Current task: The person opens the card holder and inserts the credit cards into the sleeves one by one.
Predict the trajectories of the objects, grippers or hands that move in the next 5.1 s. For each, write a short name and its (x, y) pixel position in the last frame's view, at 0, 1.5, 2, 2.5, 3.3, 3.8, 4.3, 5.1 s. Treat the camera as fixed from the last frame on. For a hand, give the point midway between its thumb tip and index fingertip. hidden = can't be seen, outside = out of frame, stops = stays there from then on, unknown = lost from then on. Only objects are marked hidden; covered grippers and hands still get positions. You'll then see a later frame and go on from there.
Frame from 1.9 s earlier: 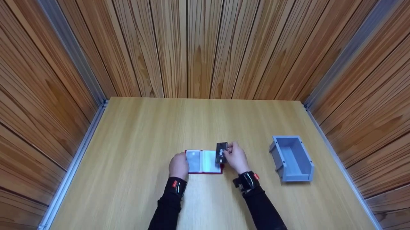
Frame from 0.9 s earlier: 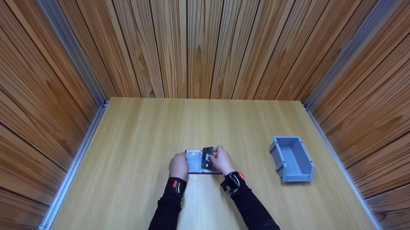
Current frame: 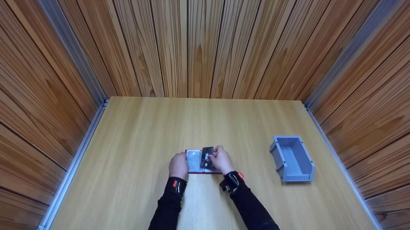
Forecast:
black credit card: (207, 158) (201, 160) (197, 160) (195, 161) stops
right hand: (216, 155) (209, 157) (206, 158) (204, 158) (203, 159) (212, 153) (223, 153) (226, 160)

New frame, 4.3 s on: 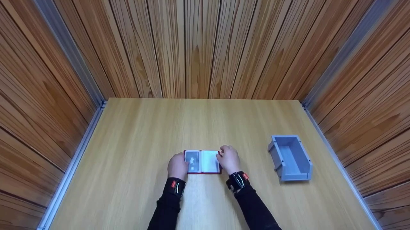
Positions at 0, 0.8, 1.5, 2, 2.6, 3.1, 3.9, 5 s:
left hand: (190, 162) (190, 162) (190, 162) (189, 162) (189, 162) (189, 163) (190, 163) (204, 155)
right hand: (222, 153) (225, 160) (230, 161) stops

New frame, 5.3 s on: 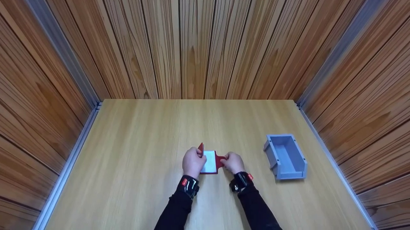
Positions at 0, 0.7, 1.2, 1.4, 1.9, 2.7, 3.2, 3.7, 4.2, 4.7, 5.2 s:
left hand: (206, 156) (214, 158) (216, 159) (217, 160) (216, 160) (215, 164) (210, 160) (206, 161) stops
right hand: (226, 162) (226, 161) (226, 162) (226, 162) (226, 161) (226, 162) (226, 161) (226, 161) (226, 161) (224, 160) (217, 159)

